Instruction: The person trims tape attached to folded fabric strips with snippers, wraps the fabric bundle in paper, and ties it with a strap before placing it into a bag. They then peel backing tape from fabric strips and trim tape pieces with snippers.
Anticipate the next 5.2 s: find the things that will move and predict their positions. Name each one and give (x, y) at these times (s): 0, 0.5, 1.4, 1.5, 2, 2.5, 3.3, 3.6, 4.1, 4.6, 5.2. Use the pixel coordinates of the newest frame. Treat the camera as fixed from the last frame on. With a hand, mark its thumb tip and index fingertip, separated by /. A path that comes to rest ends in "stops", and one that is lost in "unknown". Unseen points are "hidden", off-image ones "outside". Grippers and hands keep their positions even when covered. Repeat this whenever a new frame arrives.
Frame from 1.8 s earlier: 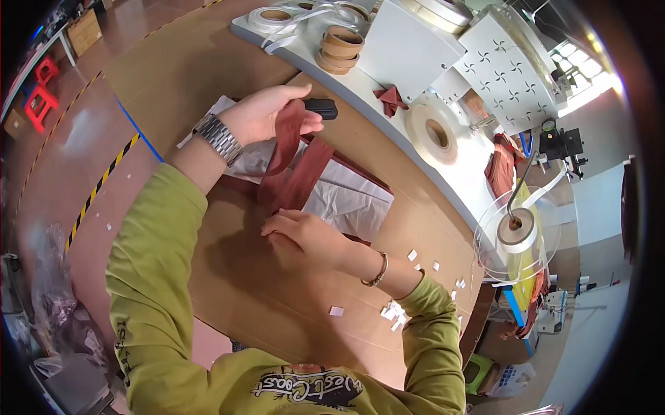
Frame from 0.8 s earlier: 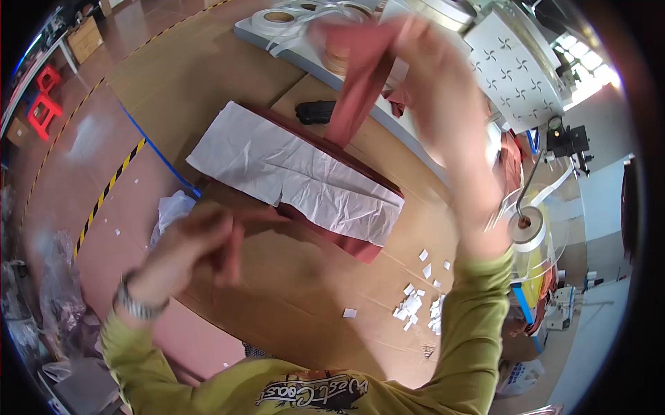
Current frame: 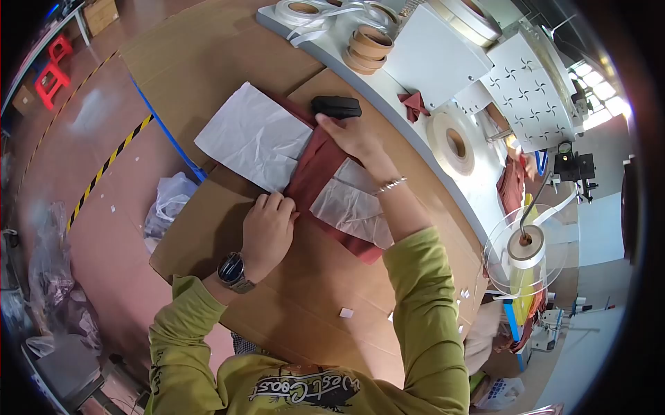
bundle of maroon fabric with white paper: (306, 168) (306, 168) (310, 172) (312, 171) (315, 169) (331, 213) (289, 236) stops
wide maroon fabric strap: (315, 169) (319, 170) (320, 172) (322, 171) (323, 171) (338, 223) (295, 223) (336, 233) (312, 221) (306, 229) (296, 238)
left hand: (302, 214)/(288, 207) (283, 225)/(283, 217) (279, 193)/(275, 200) (273, 192)/(269, 203) (308, 143)/(305, 150) (285, 221)/(303, 181) (155, 235)/(154, 230) (226, 236)/(232, 244) (295, 235)/(295, 215) (291, 195)/(312, 202) (278, 212)/(285, 222)
right hand: (329, 127)/(341, 141) (360, 91)/(351, 90) (357, 139)/(358, 133) (352, 134)/(352, 129) (317, 138)/(318, 134) (371, 214)/(372, 195) (425, 190)/(426, 186) (425, 165)/(428, 159) (214, 290)/(215, 288) (324, 225)/(310, 218) (307, 297)/(296, 295)

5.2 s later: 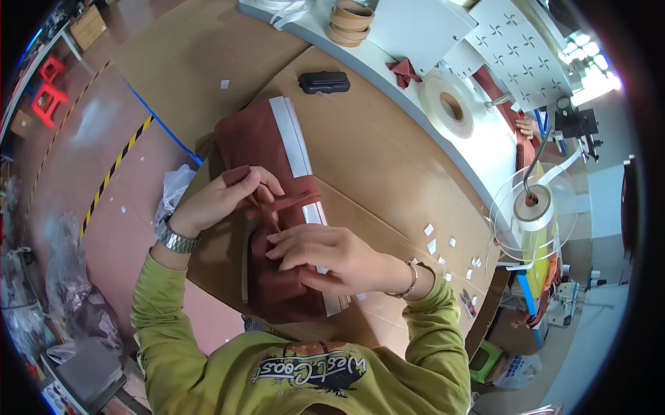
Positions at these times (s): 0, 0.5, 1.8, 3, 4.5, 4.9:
wide maroon fabric strap: (283, 204) (283, 190) (275, 198) (282, 206) (290, 208) (281, 201)
left hand: (264, 181)/(274, 191) (271, 187)/(275, 177) (145, 247)/(143, 241) (231, 178)/(238, 198) (276, 207)/(281, 203) (277, 197)/(277, 199)
right hand: (297, 263)/(283, 259) (277, 189)/(269, 192) (415, 172)/(410, 169) (374, 139)/(355, 142) (304, 241)/(316, 235) (291, 194)/(287, 191)

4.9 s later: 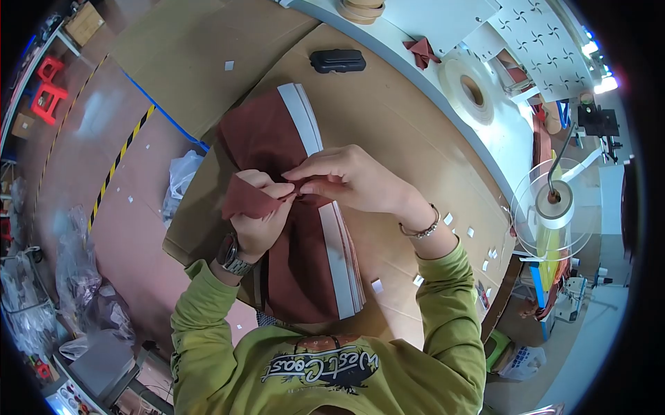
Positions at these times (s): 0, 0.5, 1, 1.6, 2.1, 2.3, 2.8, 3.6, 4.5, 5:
bundle of maroon fabric with white paper: (296, 205) (296, 205) (294, 214) (285, 225) (257, 240) (238, 248) (169, 296) (184, 251) hidden hidden
wide maroon fabric strap: (296, 193) (291, 201) (313, 200) (316, 222) (289, 233) (267, 259) (194, 332) hidden hidden hidden
white plastic bag: (181, 178) (181, 178) (181, 178) (198, 214) (177, 223) (173, 223) (159, 214) (176, 237) hidden hidden
left hand: (291, 188)/(292, 191) (249, 238)/(244, 237) (183, 270)/(180, 268) (233, 257)/(224, 246) (150, 272)/(159, 255) (144, 273)/(161, 280) (151, 260)/(147, 249) (173, 311)/(161, 301) (202, 244)/(180, 219) (328, 254)/(333, 222)
right hand: (307, 185)/(303, 182) (364, 183)/(356, 182) (332, 229)/(330, 196) (326, 263)/(337, 231) (295, 280)/(307, 246) (278, 298)/(289, 258) (209, 344)/(202, 304) (193, 267)/(194, 264) (512, 162)/(511, 155) (511, 151)/(512, 150)

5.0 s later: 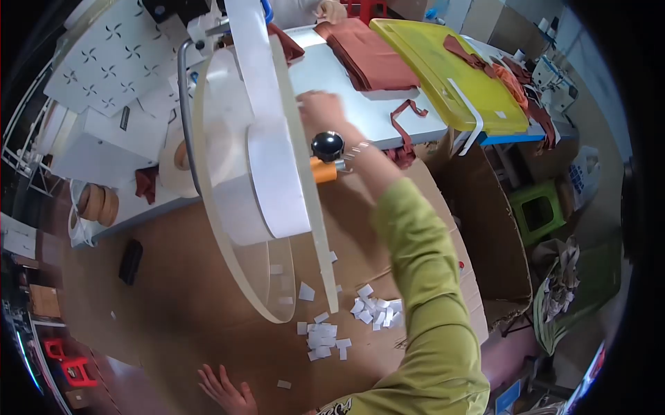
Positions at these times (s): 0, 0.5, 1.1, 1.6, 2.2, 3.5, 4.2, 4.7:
narrow maroon fabric strap: (400, 130) (373, 184) (244, 394) outside (174, 343) (156, 320) stops
pile of white tape scraps: (348, 324) (348, 324) (348, 324) (348, 324) (348, 324) (336, 331) (361, 286) (365, 315)
left hand: (243, 381)/(220, 364) (271, 379)/(254, 362) outside outside outside outside outside outside
right hand: (299, 110)/(303, 104) (354, 239)/(349, 235) (249, 368)/(226, 366) (250, 385)/(249, 385) (128, 218)/(134, 209) (301, 372)/(284, 335) (307, 288)/(303, 251) (349, 183)/(346, 176)

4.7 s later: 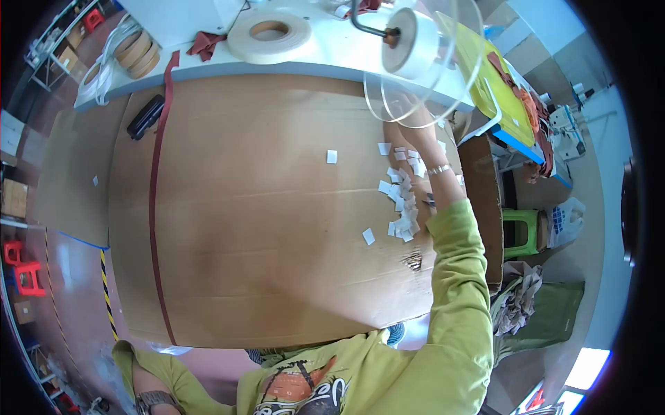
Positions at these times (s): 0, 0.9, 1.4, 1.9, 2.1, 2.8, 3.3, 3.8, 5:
maroon fabric piece with white tape: hidden hidden hidden hidden hidden hidden outside outside (354, 86)
left hand: outside outside outside (238, 400)/(241, 387) (276, 335)/(280, 302) (346, 157)/(347, 145) (348, 153)/(349, 150) (347, 154)/(350, 145) (295, 155)/(305, 130)
right hand: (395, 107)/(393, 102) (524, 155)/(525, 146) unknown

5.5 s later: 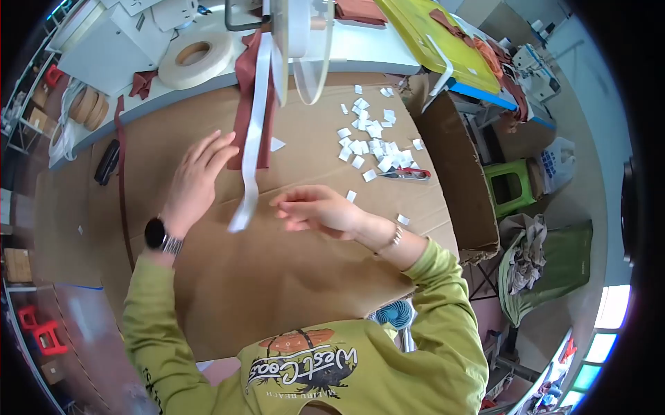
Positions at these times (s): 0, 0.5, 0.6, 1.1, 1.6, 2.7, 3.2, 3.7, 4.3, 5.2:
red-handled snippers: (407, 173) (404, 174) (404, 175) (449, 170) (421, 222) (372, 160) (395, 249) (427, 224) (389, 177) (353, 246)
maroon fabric piece with white tape: (255, 109) (262, 109) (249, 110) (225, 135) (210, 133) (160, 163) (222, 157) (230, 151) (235, 150) (251, 156)
left hand: (218, 171)/(236, 153) (254, 147)/(270, 146) (252, 147)/(259, 145) (219, 205)/(220, 197) (167, 206)/(171, 198) (145, 279)/(149, 273) (240, 254)/(245, 244) (238, 241)/(242, 228) (239, 232)/(236, 230) (294, 227)/(295, 225)
right hand: (286, 206)/(275, 205) (421, 179)/(420, 168) (420, 179)/(419, 170) (444, 185)/(444, 182) (417, 223)/(419, 216) (366, 169)/(374, 164) (383, 224)/(381, 217) (425, 219)/(423, 201) (398, 185)/(396, 173) (372, 240)/(340, 252)

